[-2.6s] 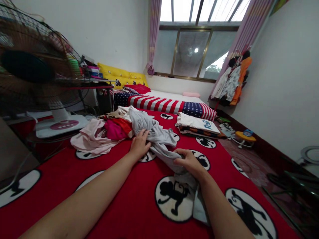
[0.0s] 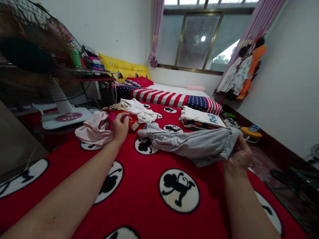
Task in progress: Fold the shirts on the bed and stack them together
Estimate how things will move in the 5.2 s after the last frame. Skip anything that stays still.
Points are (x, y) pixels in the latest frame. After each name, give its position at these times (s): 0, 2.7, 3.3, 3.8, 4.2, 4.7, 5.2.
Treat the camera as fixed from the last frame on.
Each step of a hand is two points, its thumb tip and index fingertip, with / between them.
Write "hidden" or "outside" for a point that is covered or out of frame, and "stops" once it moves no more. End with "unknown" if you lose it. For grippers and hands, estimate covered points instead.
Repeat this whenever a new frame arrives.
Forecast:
gray T-shirt: (194, 143) (184, 142) (169, 135) (151, 176) (156, 177) (159, 172) (169, 149)
left hand: (128, 117)/(129, 114) (153, 133)/(157, 135) (131, 102)/(134, 109) (83, 144)/(86, 143) (141, 132)/(149, 126) (148, 121)/(149, 122) (157, 139)/(158, 130)
right hand: (240, 134)/(237, 130) (190, 145)/(192, 143) (200, 143)/(199, 139) (223, 197)/(216, 190) (203, 148)/(210, 140) (238, 152)/(240, 156) (221, 163)/(221, 160)

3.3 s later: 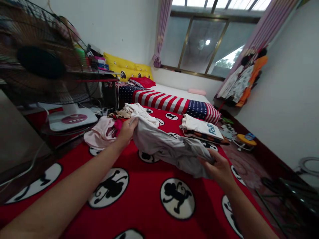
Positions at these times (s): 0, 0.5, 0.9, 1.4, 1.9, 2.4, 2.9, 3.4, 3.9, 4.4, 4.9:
gray T-shirt: (172, 149) (154, 186) (157, 185) (161, 181) (169, 159) (172, 154) (170, 154) (163, 173) (162, 181) (166, 176) (164, 170)
left hand: (140, 118)/(141, 121) (94, 152)/(96, 151) (145, 142)/(153, 136) (152, 131)/(153, 132) (159, 148)/(160, 139) (145, 155)/(148, 150) (129, 158)/(132, 156) (104, 174)/(106, 176) (156, 151)/(160, 146) (155, 134)/(160, 132) (151, 125)/(152, 125)
right hand: (199, 159)/(198, 153) (216, 208)/(210, 202) (200, 160)/(207, 152) (231, 168)/(233, 171) (216, 176)/(216, 172) (270, 214)/(265, 211) (212, 199)/(204, 187) (216, 209)/(217, 212) (228, 186)/(226, 187) (233, 177)/(229, 175) (213, 149)/(215, 143)

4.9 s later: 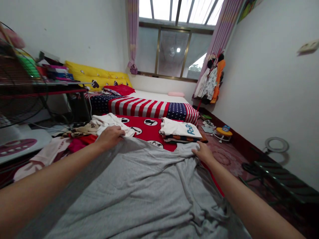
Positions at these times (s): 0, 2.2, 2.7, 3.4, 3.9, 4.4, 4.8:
gray T-shirt: (142, 189) (136, 190) (141, 177) (148, 159) (150, 157) (156, 159) (154, 165)
left hand: (121, 138)/(124, 136) outside unknown
right hand: (193, 150)/(195, 143) (223, 231)/(208, 210) unknown

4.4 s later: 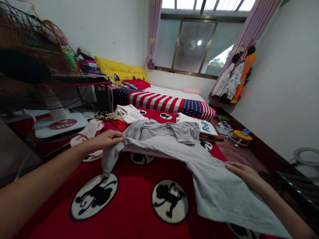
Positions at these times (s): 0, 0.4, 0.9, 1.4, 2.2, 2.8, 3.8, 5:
gray T-shirt: (172, 147) (169, 153) (162, 164) (162, 181) (166, 165) (167, 173) (160, 166) (160, 166)
pile of white, red and pink clothes: (112, 125) (112, 125) (112, 125) (112, 125) (112, 125) (112, 125) (112, 125) (121, 119)
left hand: (126, 140)/(125, 142) (117, 166)/(127, 155) (97, 161)/(99, 168) unknown
right hand: (226, 169)/(226, 171) (209, 188)/(206, 178) (225, 197)/(230, 204) (211, 196)/(209, 196) (196, 121)/(197, 114) (217, 169)/(222, 172) (175, 141)/(174, 141) (169, 142)/(168, 144)

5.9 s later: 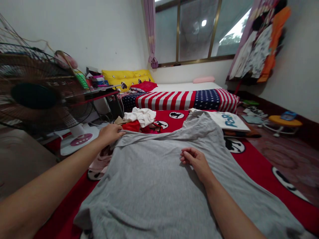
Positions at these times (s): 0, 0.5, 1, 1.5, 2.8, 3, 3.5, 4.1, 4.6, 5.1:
gray T-shirt: (162, 178) (163, 177) (161, 171) (163, 166) (159, 166) (161, 184) (170, 198) (165, 191) (164, 187) (171, 182)
left hand: (125, 132)/(122, 132) (129, 147)/(131, 141) (127, 116)/(128, 116) (130, 123)/(131, 123) (124, 113)/(123, 113) (122, 126)/(123, 125) (122, 158)/(126, 159) (135, 141)/(135, 139) (136, 137)/(136, 138) (143, 136)/(145, 131)
right hand: (183, 151)/(182, 151) (182, 151)/(182, 151) (182, 151)/(182, 149) (197, 119)/(196, 119) (217, 100)/(216, 98) (242, 122)/(240, 119) (261, 188)/(252, 181) (233, 155)/(233, 154) (223, 138)/(225, 138) (222, 141)/(227, 133)

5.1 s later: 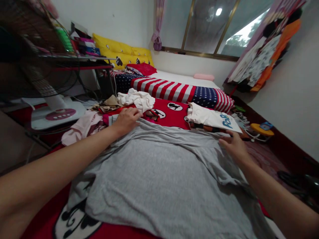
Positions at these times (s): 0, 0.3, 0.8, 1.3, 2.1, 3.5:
gray T-shirt: (162, 173) (166, 173) (170, 169) (168, 171) (167, 173) (161, 171)
left hand: (139, 122)/(142, 117) (120, 132)/(121, 132) (121, 128)/(121, 125) (124, 145)/(130, 136) (110, 132)/(117, 125) (150, 134)/(145, 126)
right hand: (218, 140)/(223, 133) (196, 153)/(193, 150) (159, 149)/(154, 147) (145, 139)/(148, 137) (131, 130)/(135, 121) (182, 146)/(181, 137)

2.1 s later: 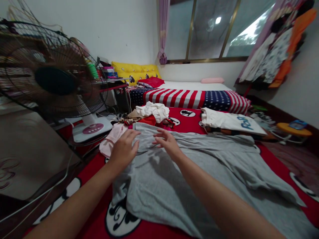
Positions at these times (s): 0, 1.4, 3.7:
gray T-shirt: (192, 176) (183, 176) (188, 175)
left hand: (139, 140)/(143, 134) (168, 141)/(162, 134) (115, 185)/(119, 186)
right hand: (155, 138)/(156, 130) (202, 150)/(199, 142) outside

